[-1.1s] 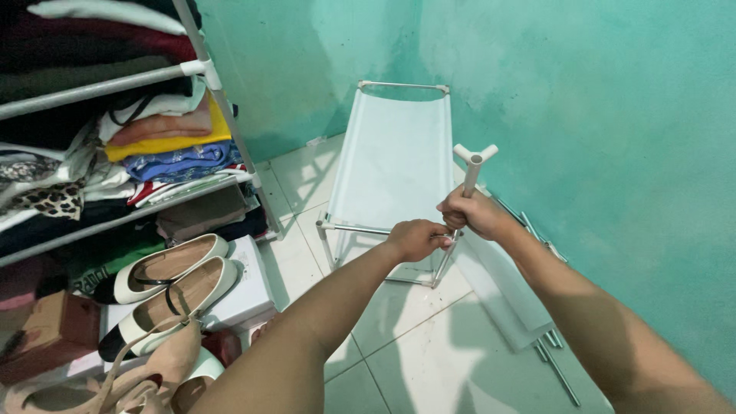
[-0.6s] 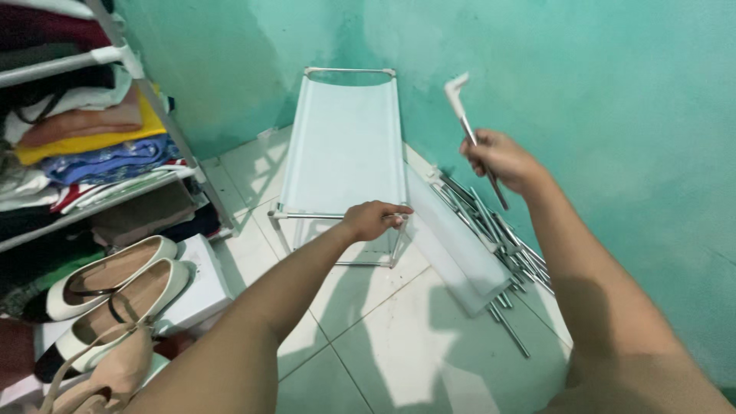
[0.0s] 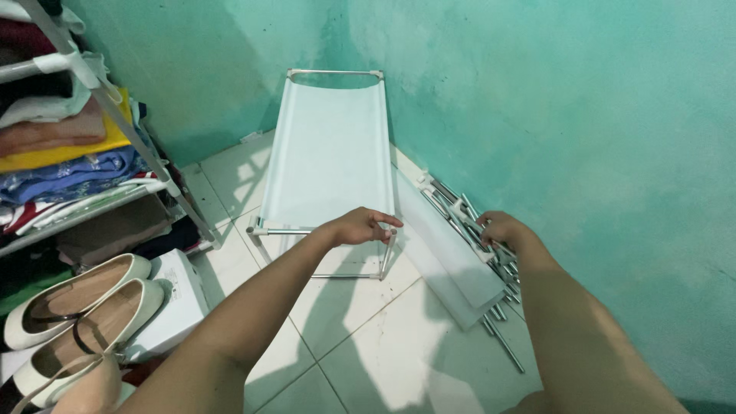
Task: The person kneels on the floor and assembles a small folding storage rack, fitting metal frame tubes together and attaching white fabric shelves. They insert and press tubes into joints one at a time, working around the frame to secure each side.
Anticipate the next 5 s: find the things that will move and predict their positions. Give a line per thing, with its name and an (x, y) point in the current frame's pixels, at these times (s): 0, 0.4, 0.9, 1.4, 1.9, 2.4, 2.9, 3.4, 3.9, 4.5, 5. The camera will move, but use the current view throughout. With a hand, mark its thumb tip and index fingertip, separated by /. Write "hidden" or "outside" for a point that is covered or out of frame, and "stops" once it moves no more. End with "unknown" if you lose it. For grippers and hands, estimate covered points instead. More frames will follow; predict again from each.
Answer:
small metal rack with white fabric shelf: (330, 173) (332, 173) (332, 170) (334, 171) (341, 172) (341, 170) (341, 170) (339, 168) (358, 173) stops
left hand: (390, 235)/(402, 228) (392, 239)/(403, 231) (377, 204)/(385, 194) (278, 175)/(273, 166) (289, 200)/(287, 208) (289, 195)/(279, 177) (320, 190)/(320, 178) (291, 208)/(284, 213) (311, 227)/(312, 230) (310, 239)/(309, 250) (304, 238)/(303, 252)
right hand: (480, 242)/(472, 225) (484, 227)/(491, 207) (457, 216)/(456, 217) (418, 201)/(417, 209) (400, 195)/(397, 204) (397, 200)/(394, 216) (397, 197)/(394, 215) (393, 191)/(401, 182) (319, 235)/(319, 236) (314, 240)/(311, 236) (306, 245)/(310, 238)

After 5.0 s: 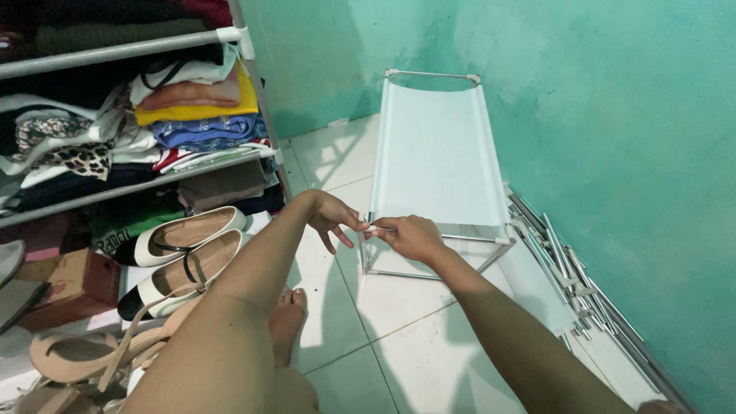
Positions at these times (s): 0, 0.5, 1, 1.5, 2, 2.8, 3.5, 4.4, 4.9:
small metal rack with white fabric shelf: (436, 171) (434, 172) (436, 171) (429, 171) (428, 171) (423, 171) (420, 172) (420, 171) (414, 171)
left hand: (372, 228)/(367, 240) (375, 222)/(370, 219) (447, 220)/(447, 206) (484, 242)/(489, 229) (483, 238)/(490, 230) (474, 242)/(471, 232) (473, 238)/(474, 248) (471, 238)/(467, 241) (455, 242)/(457, 222)
right hand: (374, 234)/(378, 229) (400, 217)/(398, 214) (525, 212)/(515, 217) (491, 205)/(480, 215) (493, 203)/(478, 218) (485, 200)/(475, 215) (486, 201)/(476, 216) (485, 206)/(479, 221) (480, 204)/(472, 222)

